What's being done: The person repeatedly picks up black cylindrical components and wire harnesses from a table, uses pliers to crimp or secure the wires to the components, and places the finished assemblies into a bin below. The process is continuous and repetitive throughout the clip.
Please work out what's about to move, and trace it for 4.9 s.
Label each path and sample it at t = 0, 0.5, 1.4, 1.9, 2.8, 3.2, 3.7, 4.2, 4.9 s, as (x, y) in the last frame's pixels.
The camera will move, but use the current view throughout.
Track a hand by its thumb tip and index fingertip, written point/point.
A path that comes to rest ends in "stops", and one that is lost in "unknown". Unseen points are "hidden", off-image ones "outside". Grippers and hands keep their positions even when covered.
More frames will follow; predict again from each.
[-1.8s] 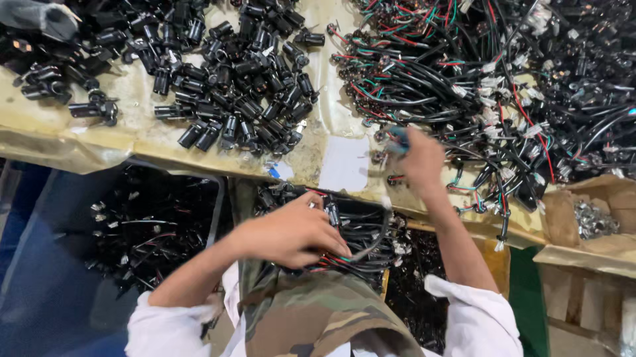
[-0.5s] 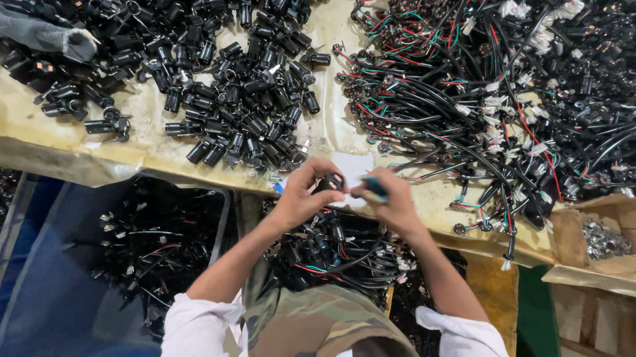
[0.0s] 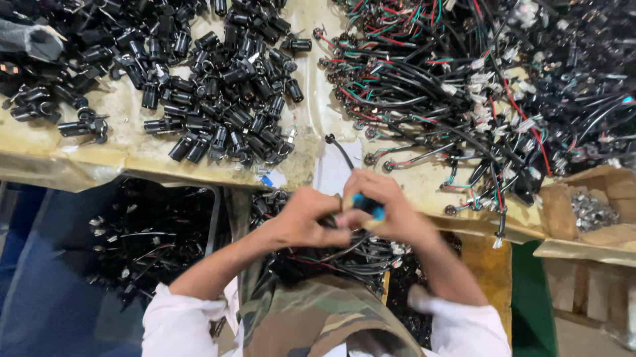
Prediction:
blue-handled pliers: (368, 206) (429, 225) (335, 175) (321, 170) (437, 231) (442, 195) (466, 128) (337, 164) (359, 200)
black cylindrical switch: (329, 219) (351, 258) hidden hidden hidden hidden hidden hidden hidden
black cylindrical switch: (294, 90) (294, 90) (296, 91) (302, 144) (351, 241) (341, 234) hidden hidden hidden
black cylindrical switch: hidden hidden hidden (273, 105) (273, 105) (273, 105) (273, 105) (299, 137) (319, 209)
black wire harness: (345, 159) (372, 190) hidden hidden hidden hidden hidden hidden hidden
black wire harness: hidden hidden (372, 141) (358, 126) (364, 187) (369, 193) hidden hidden hidden
black wire harness: hidden hidden hidden hidden hidden hidden (434, 115) (389, 125) (335, 153)
left hand: (345, 234)/(341, 220) (368, 261)/(356, 251) (289, 104)/(306, 83) (300, 154)/(307, 131) (355, 252)/(352, 237) (347, 252)/(353, 237) (300, 154)/(288, 142) (308, 150)/(301, 128) (334, 225)/(332, 209)
right hand: (338, 223)/(348, 208) (426, 233)/(397, 242) (334, 183)/(334, 174) (327, 183)/(323, 164) (445, 237)/(409, 236) (448, 188)/(414, 198) (439, 111)/(440, 115) (348, 176)/(343, 157) (331, 203)/(335, 197)

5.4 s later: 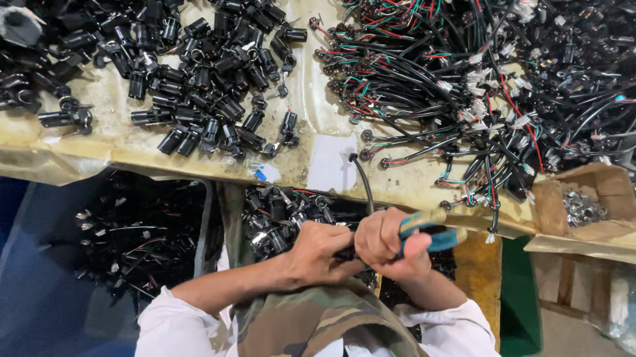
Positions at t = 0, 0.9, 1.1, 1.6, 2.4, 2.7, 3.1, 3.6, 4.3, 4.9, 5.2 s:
blue-handled pliers: (429, 231) (398, 153) (328, 170) (357, 176) (426, 213) (435, 158) (428, 100) (336, 166) (394, 197) (359, 226) (453, 239)
black cylindrical switch: (288, 124) (289, 126) (292, 152) (302, 190) (346, 251) (308, 260) hidden hidden hidden hidden hidden
black cylindrical switch: (252, 121) (252, 121) (252, 121) (252, 121) (252, 121) (252, 121) (252, 121) (276, 124) (319, 185) (325, 232) (341, 238)
black wire harness: hidden (389, 135) (382, 133) (378, 134) (363, 186) (362, 222) hidden hidden hidden hidden hidden
black wire harness: hidden hidden hidden hidden hidden hidden (397, 127) (402, 137) (391, 115) (339, 166) (362, 185)
left hand: (363, 261)/(349, 246) (302, 132)/(290, 116) (306, 162)/(294, 140) (325, 199)/(325, 187) (365, 258)/(350, 245) (331, 272)/(335, 254) (296, 169)/(293, 145) (289, 128)/(275, 109) (336, 199)/(328, 171) (334, 245)/(333, 229) (354, 245)/(352, 227)
right hand: (425, 245)/(392, 250) (372, 145)/(377, 147) (334, 184)/(334, 160) (336, 180)/(344, 169) (437, 228)/(399, 237) (423, 157)/(404, 167) (392, 105)/(392, 106) (338, 172)/(344, 159) (363, 195)/(374, 188) (340, 243)/(339, 223) (454, 239)/(413, 242)

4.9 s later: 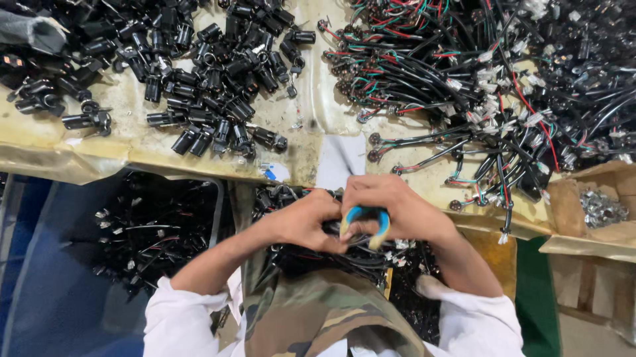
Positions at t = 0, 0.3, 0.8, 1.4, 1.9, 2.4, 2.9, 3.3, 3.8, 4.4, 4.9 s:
blue-handled pliers: (366, 220) (460, 232) (427, 146) (337, 172) (340, 179) (442, 209) (366, 201) (446, 239) (379, 164) (355, 172) (398, 229)
black cylindrical switch: (333, 227) (349, 233) (302, 272) hidden hidden hidden hidden hidden hidden hidden hidden
black cylindrical switch: (263, 136) (263, 136) (263, 136) (273, 139) (312, 160) (331, 196) (329, 211) (359, 253) hidden hidden hidden
black cylindrical switch: hidden hidden hidden hidden (238, 134) (238, 134) (238, 134) (238, 134) (238, 134) (302, 156) (342, 216)
black wire harness: (346, 162) (369, 180) (372, 241) hidden hidden hidden hidden hidden hidden hidden hidden
black wire harness: (417, 139) (417, 139) (399, 140) (385, 141) (389, 138) (393, 159) (339, 158) (371, 187) hidden hidden hidden
black wire harness: hidden hidden hidden (408, 144) (408, 144) (408, 144) (408, 144) (408, 144) (418, 144) (409, 151) (378, 158)
left hand: (342, 240)/(341, 224) (361, 240)/(360, 223) (325, 286)/(335, 270) (274, 149)/(272, 131) (312, 167)/(327, 150) (356, 210)/(344, 198) (348, 223)/(344, 207) (375, 261)/(358, 247) (308, 244)/(310, 207) (311, 171)/(303, 148) (353, 230)/(353, 214)
right hand: (347, 237)/(346, 217) (460, 232)/(420, 236) (390, 140)/(404, 152) (328, 179)/(338, 170) (340, 184)/(345, 167) (382, 208)/(396, 194) (340, 205)/(354, 200) (449, 255)/(409, 253) (372, 162)/(377, 152) (359, 184)/(362, 165) (371, 219)/(374, 206)

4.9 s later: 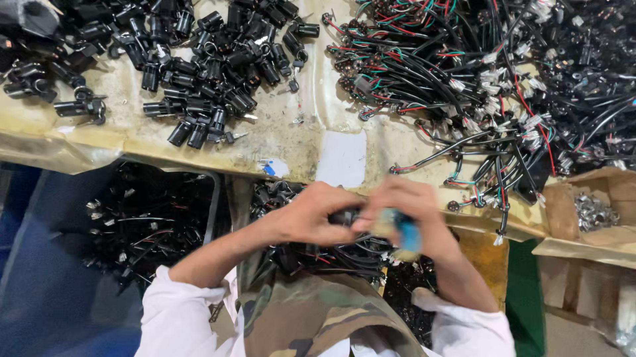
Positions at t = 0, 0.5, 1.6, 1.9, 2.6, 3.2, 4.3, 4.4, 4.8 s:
blue-handled pliers: (400, 231) (469, 235) (377, 127) (395, 125) (357, 169) (453, 220) (486, 158) (465, 94) (392, 127)
black cylindrical switch: (344, 216) (363, 243) hidden hidden hidden hidden hidden hidden hidden
black cylindrical switch: hidden hidden (273, 54) (296, 94) (317, 158) (339, 196) (338, 252) (322, 270) hidden
black wire harness: (383, 159) (356, 185) hidden hidden hidden hidden hidden hidden hidden
black wire harness: hidden hidden (425, 117) (394, 104) (358, 127) (389, 147) (384, 215) (389, 259) (367, 255)
bunch of wire harnesses: hidden hidden hidden hidden hidden hidden (414, 94) (414, 94) (412, 107)
left hand: (354, 231)/(355, 215) (369, 247)/(363, 233) (279, 68)/(278, 45) (292, 81)/(308, 73) (308, 143)/(318, 150) (350, 214)/(357, 193) (347, 274)/(356, 259) (325, 291)/(343, 271) (301, 272)/(341, 254)
right hand: (373, 220)/(377, 207) (502, 269)/(440, 251) (368, 134)/(381, 120) (385, 129)/(389, 120) (338, 174)/(345, 169) (381, 215)/(397, 202) (482, 158)/(450, 169) (438, 87)/(435, 94) (386, 121)/(401, 114)

